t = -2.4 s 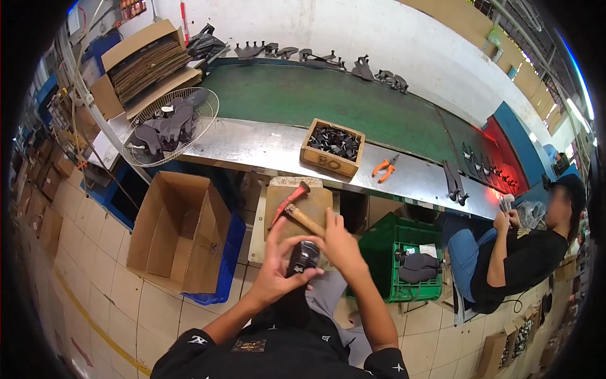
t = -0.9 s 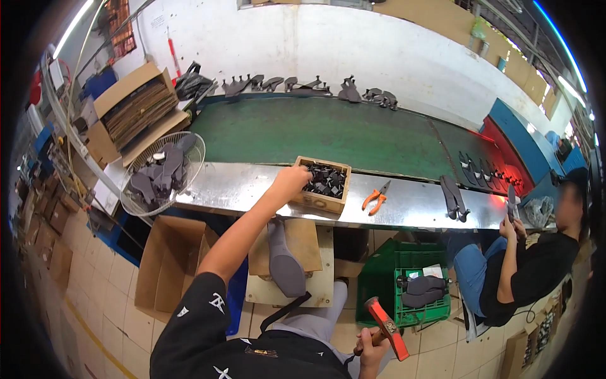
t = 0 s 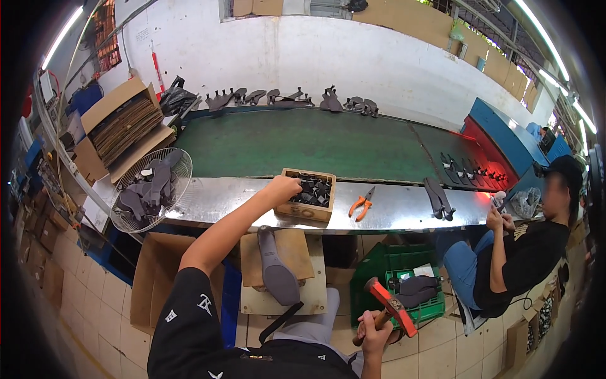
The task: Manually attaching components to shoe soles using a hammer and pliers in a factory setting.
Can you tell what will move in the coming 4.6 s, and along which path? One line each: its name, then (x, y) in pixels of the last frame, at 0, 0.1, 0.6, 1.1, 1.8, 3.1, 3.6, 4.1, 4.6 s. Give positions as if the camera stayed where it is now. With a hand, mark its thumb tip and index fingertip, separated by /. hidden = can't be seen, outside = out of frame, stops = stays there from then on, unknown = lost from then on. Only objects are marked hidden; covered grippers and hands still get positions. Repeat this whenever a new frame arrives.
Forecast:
red-headed hammer with wooden handle: (386, 314) (384, 315) (376, 312) (378, 300) (374, 284) (303, 223) (289, 236) (308, 231) (298, 242)
dark gray high-heel shoe sole: (276, 268) (276, 268) (276, 268) (276, 268) (276, 268) (301, 284) stops
small black heel tip: hidden hidden hidden hidden (318, 282) (281, 240) stops
left hand: (292, 194)/(293, 194) (294, 195)/(295, 195) (302, 197)/(303, 195) (308, 195)/(313, 190) (315, 287)/(317, 276) (286, 246)/(285, 231) (286, 249)/(284, 235) (287, 247)/(286, 238) (287, 248)/(287, 239)
right hand: (366, 313)/(363, 322) (365, 313)/(361, 323) (359, 312)/(355, 320) (360, 301)/(355, 301) (322, 287)/(326, 277) (288, 241)/(288, 234) (290, 244)/(288, 234) (303, 253)/(304, 233) (296, 262)/(297, 235)

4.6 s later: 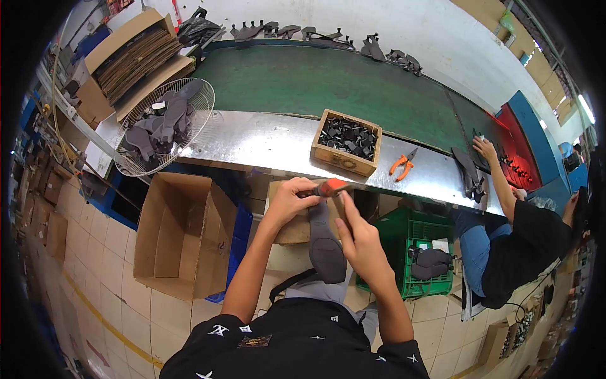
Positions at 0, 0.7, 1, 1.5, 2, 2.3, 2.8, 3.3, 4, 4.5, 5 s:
red-headed hammer with wooden handle: (335, 195) (368, 189) (355, 197) (311, 214) (314, 220) stops
dark gray high-heel shoe sole: (325, 244) (323, 243) (323, 241) (332, 322) (335, 367) (330, 376) outside (324, 234) (431, 260) (424, 262) (424, 262)
dark gray high-heel shoe sole: hidden hidden hidden (467, 173) (467, 173) (467, 173) (467, 173) (467, 173) (467, 173) (459, 164) (380, 218)
small black heel tip: (318, 193) (317, 195) (318, 192) (344, 280) (370, 322) (385, 348) (385, 367) hidden hidden hidden hidden
left hand: (321, 201)/(321, 189) (317, 218)/(292, 170) (319, 212)/(316, 182) (341, 300)/(331, 294) (361, 339)/(366, 328) (372, 354)/(383, 350) (363, 370)/(372, 367) (301, 186)/(294, 180) (450, 225)/(443, 222) (466, 173)/(461, 167) (407, 149)/(411, 143)
right hand: (338, 222)/(345, 191) (359, 221)/(368, 189) (352, 219)/(358, 186) (323, 230)/(319, 206) (376, 330)/(365, 304) (387, 354)/(387, 335) (386, 369)/(396, 351) (401, 278)/(404, 277) (364, 305)/(361, 307) (367, 326)/(365, 326) (383, 262)/(385, 254)

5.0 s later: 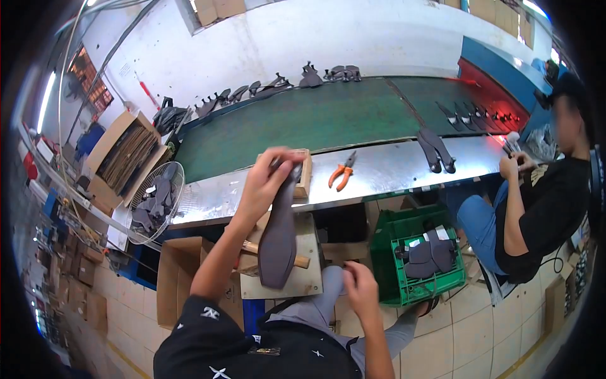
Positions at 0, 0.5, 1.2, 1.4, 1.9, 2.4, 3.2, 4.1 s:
red-headed hammer with wooden handle: (252, 248) (292, 254) (403, 316) (383, 306) (301, 230) (265, 226) (256, 200) (235, 209)
dark gray high-heel shoe sole: (279, 230) (226, 276) (251, 256) (251, 256) (251, 256) (251, 256) (275, 268) (276, 273)
small black heel tip: hidden hidden hidden hidden (276, 232) (270, 251) (262, 225) (263, 228)
left hand: (288, 163)/(293, 156) (215, 220)/(222, 215) (279, 179)/(276, 176) (266, 171)/(264, 168) (263, 234)/(272, 233) (262, 252)/(271, 252) (267, 232)/(264, 224) (265, 233)/(264, 223)
right hand: (345, 273)/(349, 265) (323, 275)/(334, 269) (385, 324)/(386, 325) (369, 315)/(361, 311) (292, 247)/(294, 227) (271, 258)/(274, 253) (263, 221)/(263, 215) (258, 227)/(257, 213)

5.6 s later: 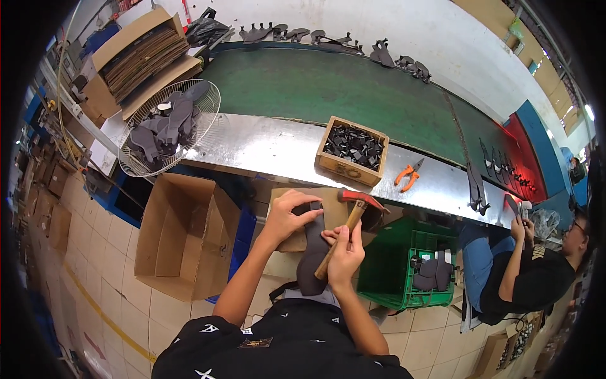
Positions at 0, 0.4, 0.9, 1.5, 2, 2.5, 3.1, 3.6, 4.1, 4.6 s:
red-headed hammer with wooden handle: (355, 214) (348, 214) (348, 212) (328, 222) (362, 204) (372, 192) (323, 221) stops
dark gray high-heel shoe sole: (313, 254) (313, 250) (312, 252) (316, 257) (316, 251) (323, 272) (351, 344) (370, 361) (359, 368) (355, 372)
small black heel tip: (315, 206) (314, 204) (313, 204) (313, 204) (314, 203) (322, 231) (369, 322) (387, 376) outside outside
left hand: (319, 215)/(318, 200) (317, 213)/(315, 202) (317, 213)/(314, 200) (316, 228)/(303, 187) (316, 225)/(305, 187) (320, 237)/(319, 228) (363, 337)/(360, 331) outside/(386, 378) outside outside
right hand: (345, 228)/(353, 213) (337, 231)/(350, 217) (335, 231)/(348, 216) (338, 246)/(342, 220) (360, 229)/(366, 207) (364, 218)/(372, 187) (380, 332)/(367, 308) outside/(393, 361) outside/(403, 367) outside/(397, 366)

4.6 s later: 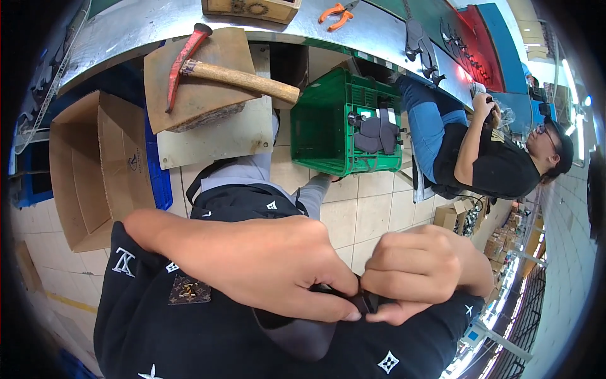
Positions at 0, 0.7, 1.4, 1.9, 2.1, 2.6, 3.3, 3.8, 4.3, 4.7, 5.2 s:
orange-handled pliers: (339, 13) (339, 13) (339, 13) (339, 11) (342, 12) (391, 149) (389, 184) (378, 187) (377, 195) (374, 202) (381, 207)
dark gray high-heel shoe sole: (301, 332) (309, 324) (324, 264) (278, 218) (268, 216) (292, 215) (306, 228) (304, 231) (303, 235) (301, 240) (308, 252)
small black heel tip: (366, 302) (368, 300) (350, 209) (292, 141) (273, 138) (317, 147) (332, 166) (327, 169) (322, 173) (316, 180) (316, 194)
left hand: (340, 319)/(340, 309) (347, 316)/(344, 309) (348, 231)/(316, 233) (300, 158)/(301, 172) (283, 155)/(287, 171) (320, 164)/(332, 172) (333, 186)/(337, 201) (333, 187)/(335, 201) (330, 190)/(325, 206) (323, 196)/(319, 216) (329, 208)/(321, 224)
right hand: (368, 303)/(369, 282) (368, 304)/(372, 279) (366, 210)/(357, 186) (331, 11)/(342, 20) (322, 15)/(333, 18) (385, 166)/(367, 176) (388, 219)/(383, 210) (378, 218)/(377, 204) (372, 225)/(379, 215) (367, 233)/(377, 221) (379, 231)/(384, 211)

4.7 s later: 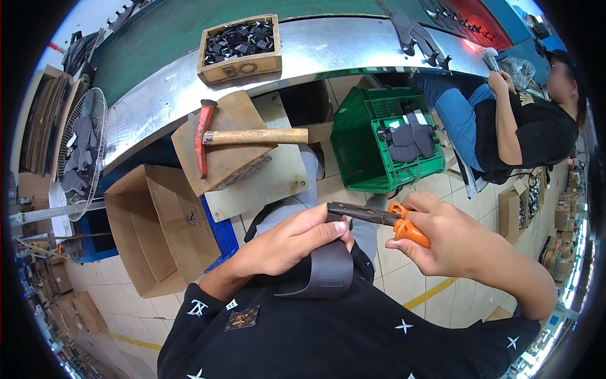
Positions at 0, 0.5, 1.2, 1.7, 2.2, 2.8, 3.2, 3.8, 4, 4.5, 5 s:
red-headed hammer with wooden handle: (235, 137) (235, 137) (235, 137) (235, 137) (235, 137) (235, 137) (237, 147) (317, 153) (382, 195) (388, 183) (403, 187)
orange-handled pliers: (390, 219) (396, 222) (322, 42) (329, 43) stops
dark gray high-heel shoe sole: (329, 266) (330, 276) (298, 276) (408, 163) (411, 142) stops
dark gray high-heel shoe sole: (403, 33) (403, 33) (403, 33) (403, 33) (408, 27) (225, 226) (201, 209) (213, 173) (220, 174) stops
small black heel tip: (335, 209) (335, 223) (269, 232) hidden hidden hidden hidden hidden hidden hidden hidden
left hand: (341, 224)/(346, 241) (344, 234)/(345, 249) (290, 250)/(301, 237) (415, 118)/(406, 80) (408, 47)/(401, 39) (182, 137)/(183, 117) (177, 137)/(183, 129) (214, 113)/(215, 98) (241, 83)/(234, 57) (262, 50)/(265, 47) (264, 39)/(271, 34)
right hand: (394, 249)/(406, 235) (404, 245)/(410, 224) (324, 60)/(329, 52) (411, 166)/(410, 154) (375, 214)/(376, 216) (346, 185)/(347, 181) (283, 139)/(300, 139) (332, 202)/(334, 202) (359, 229)/(359, 227) (355, 181)/(343, 175) (351, 164)/(344, 148)

